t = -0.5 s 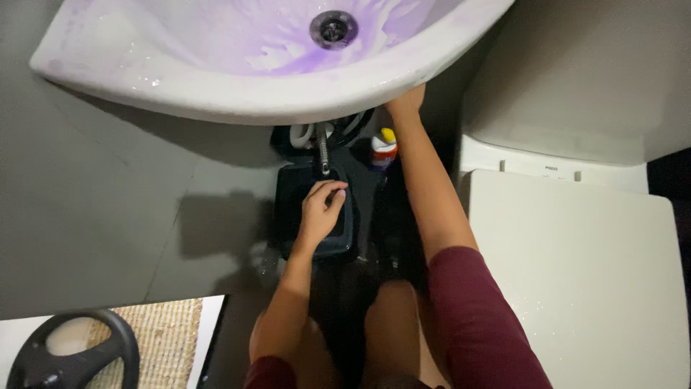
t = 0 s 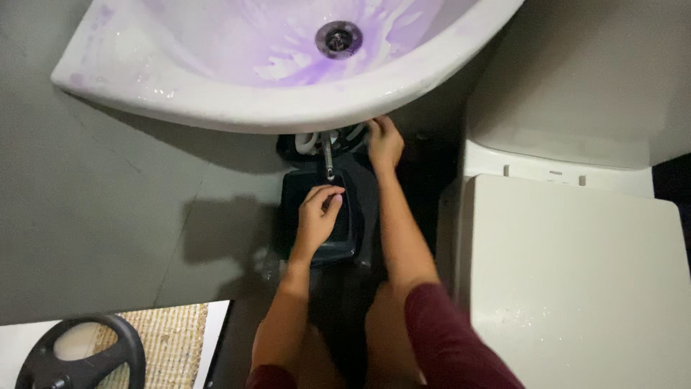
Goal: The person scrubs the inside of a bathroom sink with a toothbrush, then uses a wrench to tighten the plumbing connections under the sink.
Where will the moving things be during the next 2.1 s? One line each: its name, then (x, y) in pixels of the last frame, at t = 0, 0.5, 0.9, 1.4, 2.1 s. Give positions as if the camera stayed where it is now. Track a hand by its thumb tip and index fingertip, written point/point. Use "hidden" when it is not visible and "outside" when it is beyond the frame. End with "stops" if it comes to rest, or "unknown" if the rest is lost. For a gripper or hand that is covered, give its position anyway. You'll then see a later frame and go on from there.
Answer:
dark-handled toothbrush: hidden hidden hidden (378, 106) (385, 90)
right hand: (372, 120)/(376, 118) (383, 115)/(385, 111) (366, 101)/(369, 101) (375, 117)/(379, 108) (386, 111)/(383, 110)

